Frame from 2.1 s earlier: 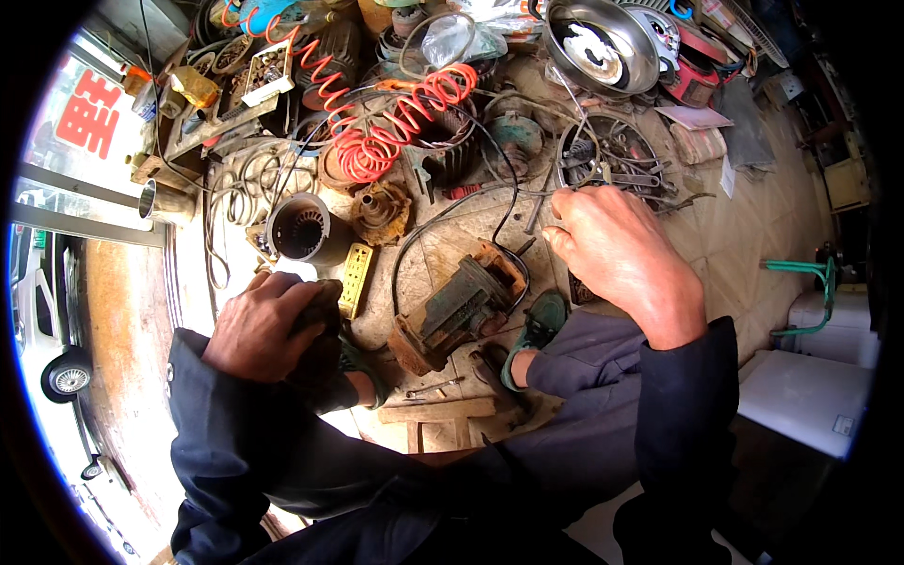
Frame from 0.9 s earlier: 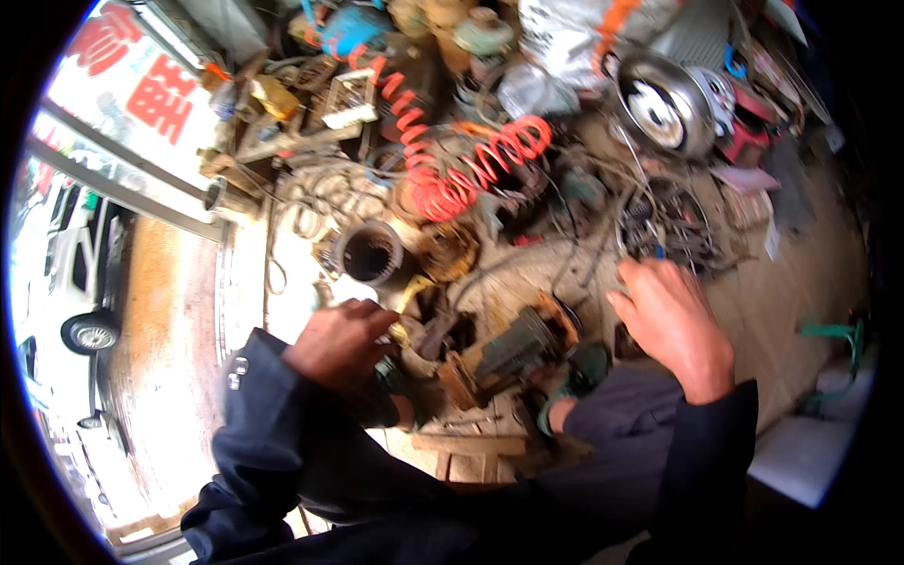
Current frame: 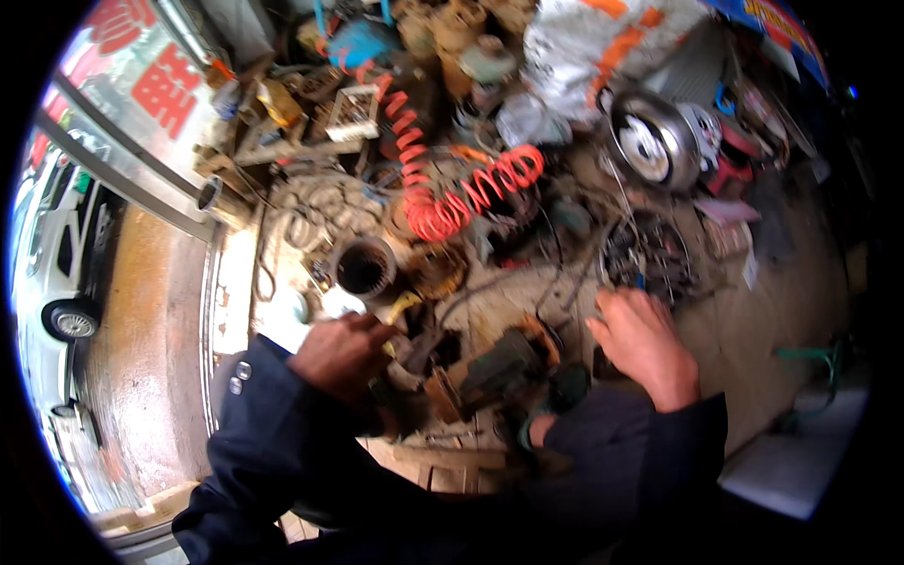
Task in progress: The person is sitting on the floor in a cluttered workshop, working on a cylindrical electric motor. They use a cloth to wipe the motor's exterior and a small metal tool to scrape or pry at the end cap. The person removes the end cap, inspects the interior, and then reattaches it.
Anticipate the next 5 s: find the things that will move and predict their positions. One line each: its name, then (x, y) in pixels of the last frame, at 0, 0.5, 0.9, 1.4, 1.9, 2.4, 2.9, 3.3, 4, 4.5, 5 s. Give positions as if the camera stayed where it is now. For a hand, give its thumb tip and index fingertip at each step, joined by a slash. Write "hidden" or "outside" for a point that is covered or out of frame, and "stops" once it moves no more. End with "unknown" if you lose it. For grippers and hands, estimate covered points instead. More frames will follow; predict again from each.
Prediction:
rusty green electric motor: (494, 370) (494, 370) (494, 370) (471, 367) (490, 362) (479, 353) (482, 354) (459, 342) (467, 343) (468, 331) (444, 310)
left hand: (385, 364)/(390, 334) (374, 365)/(381, 336) (388, 371)/(395, 344) (464, 414)/(448, 356) (458, 408)/(444, 351) (444, 396)/(436, 341) (447, 396)/(437, 341) (425, 378)/(420, 329) (437, 389)/(416, 331) (432, 366)/(419, 309) (404, 335)/(406, 307)
right hand: (596, 324)/(612, 317) (592, 320)/(607, 316) (600, 321)/(610, 317) (606, 314)/(611, 315) (612, 317)/(614, 316) (607, 316)/(611, 314) (610, 321)/(615, 317) (613, 327)/(617, 321) (613, 333)/(617, 331) (643, 344)/(649, 339) (629, 367)/(648, 334)

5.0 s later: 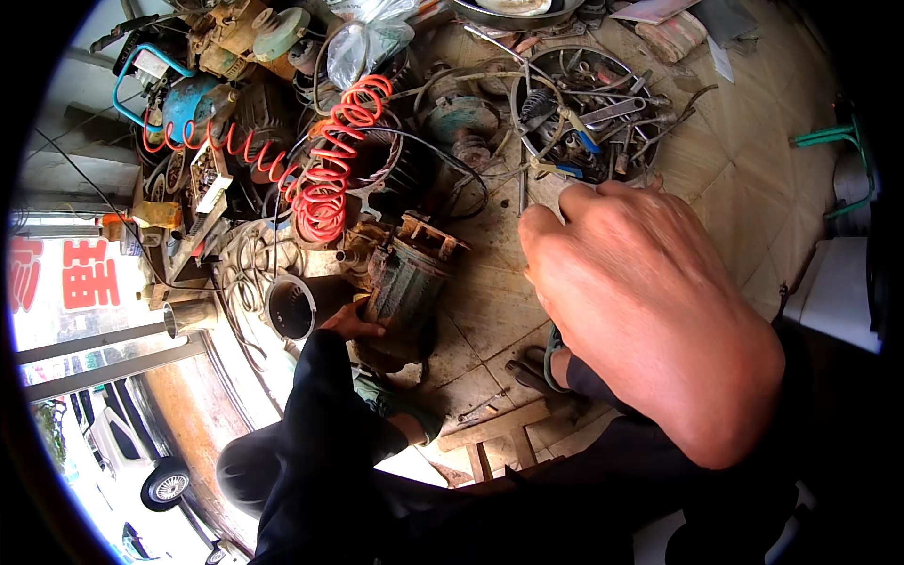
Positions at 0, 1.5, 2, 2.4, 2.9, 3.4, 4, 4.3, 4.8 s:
rusty green electric motor: (404, 288) (427, 277) (429, 278) (458, 300) (441, 293) (440, 294) (438, 292) stops
left hand: (385, 333)/(379, 299) (416, 327)/(373, 287) (421, 319)/(385, 287) (420, 317)/(395, 289) (400, 292)/(384, 289) (394, 295)/(382, 291) (391, 288)/(382, 290) (389, 285)/(382, 286) (388, 283)/(379, 282)
right hand: (583, 327)/(583, 272) (512, 227)/(525, 228) (479, 215)/(490, 219) (530, 261)/(534, 267) (509, 245)/(521, 256) (513, 251)/(514, 255) (507, 244)/(512, 254) (503, 238)/(515, 249) (499, 241)/(506, 251)

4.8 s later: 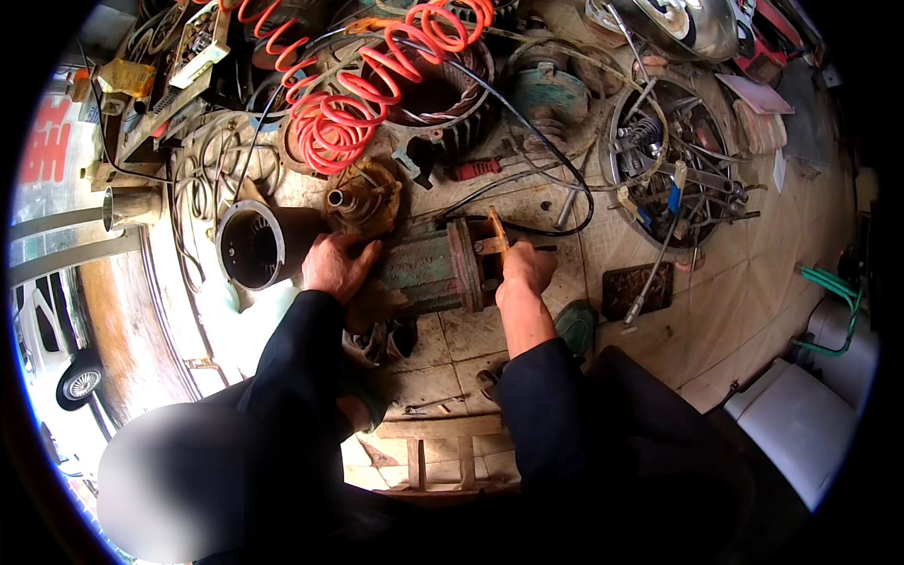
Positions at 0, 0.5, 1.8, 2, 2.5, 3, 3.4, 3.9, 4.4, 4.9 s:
rusty green electric motor: (428, 270) (421, 270) (422, 272) (423, 273) (424, 273) (424, 274) (416, 274) (421, 277) (440, 286) (464, 293)
left hand: (374, 248)/(361, 240) (373, 247)/(359, 242) (372, 248)/(359, 242) (373, 249)/(359, 243) (374, 248)/(360, 244) (373, 248)/(362, 244) (350, 253)/(328, 242) (348, 280)/(328, 293) (369, 290)/(372, 299) (391, 304)/(387, 313)
right hand: (521, 245)/(520, 255) (518, 242)/(515, 257) (520, 241)/(520, 255) (521, 241)/(519, 256) (523, 242)/(518, 254) (522, 242)/(518, 257) (522, 239)/(523, 251) (547, 235)/(526, 233) (596, 217)/(585, 235) (616, 220)/(602, 238)

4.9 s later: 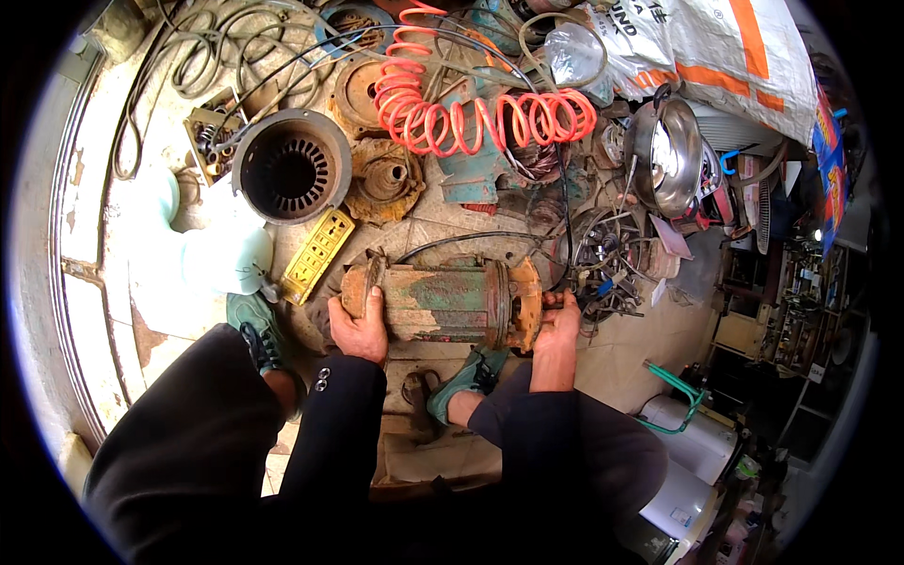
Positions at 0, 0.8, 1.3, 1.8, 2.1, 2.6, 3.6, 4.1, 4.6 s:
rusty green electric motor: (444, 302) (450, 302) (442, 295) (441, 283) stops
left hand: (373, 289)/(355, 296) (373, 278)/(359, 289) (367, 267)/(349, 278) (365, 251)/(342, 263) stops
right hand: (569, 289)/(558, 297) (579, 290)/(568, 298) (580, 276)/(570, 285) (580, 265)/(570, 274) stops

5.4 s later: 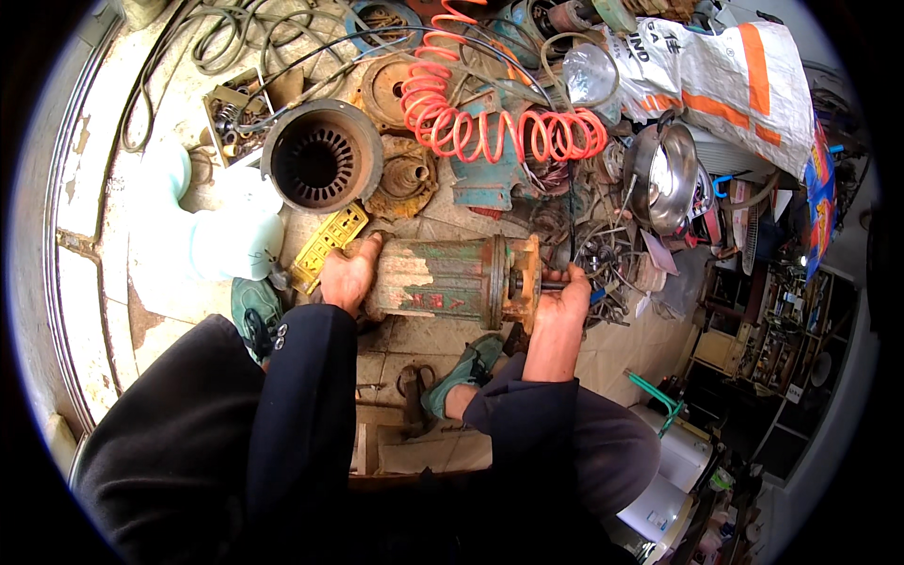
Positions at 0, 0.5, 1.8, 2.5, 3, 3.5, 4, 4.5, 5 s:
rusty green electric motor: (446, 278) (446, 281) (443, 290) (445, 295) (432, 306) (502, 315) (520, 305) (514, 311) (520, 312)
left hand: (373, 238)/(351, 248) (377, 239)/(347, 254) (369, 278)/(357, 282) (371, 283)/(358, 285) (353, 279)/(350, 282) (426, 290)/(419, 295) (439, 276)/(424, 281) (422, 259)/(403, 250) (860, 360)/(819, 169)
right hand: (573, 264)/(569, 270) (573, 266)/(570, 274) (570, 267)/(563, 278) (570, 275)/(563, 288) (575, 291)/(565, 318) (639, 313)/(623, 343) (623, 306)/(603, 332) (585, 307)/(561, 336) (573, 291)/(548, 312)

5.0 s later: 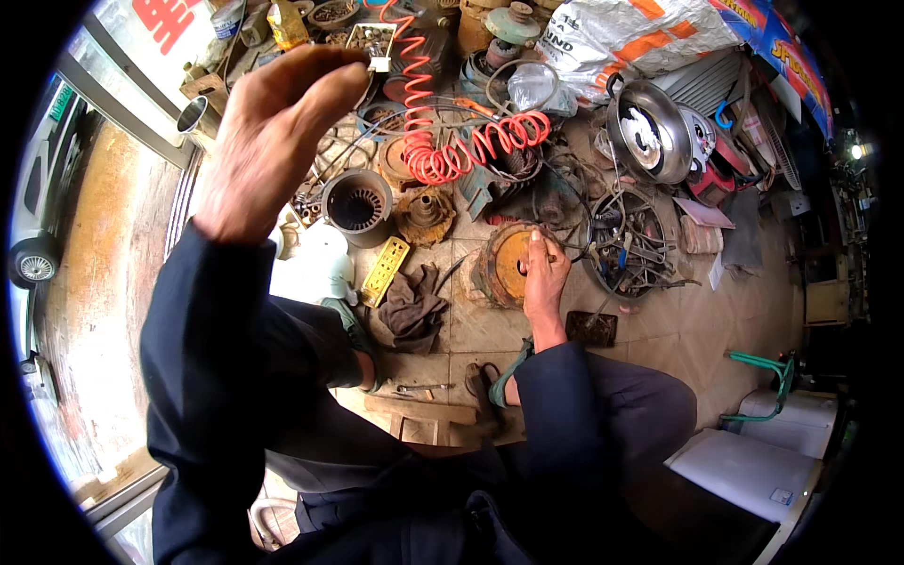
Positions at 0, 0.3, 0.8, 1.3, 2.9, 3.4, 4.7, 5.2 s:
rusty green electric motor: (508, 266) (504, 280) (493, 262) (504, 262) (504, 262) (504, 262) (478, 258) (466, 269)
small metal wrench: (424, 387) (424, 387) (424, 387) (424, 387) (451, 332) (503, 331) (493, 318) (506, 332)
left hand: (360, 84)/(367, 70) (334, 164)/(328, 142) (354, 172)/(339, 144) (382, 193)/(371, 149) (399, 192)/(385, 160) (440, 204)/(431, 173) (485, 218)/(477, 217) (457, 239)/(449, 244)
right hand: (537, 231)/(529, 257) (519, 253)/(518, 283) (513, 233)/(509, 252) (459, 373)/(464, 373) (456, 354)/(453, 354) (493, 340)/(485, 353) (480, 323)/(471, 343) (489, 331)/(472, 345)

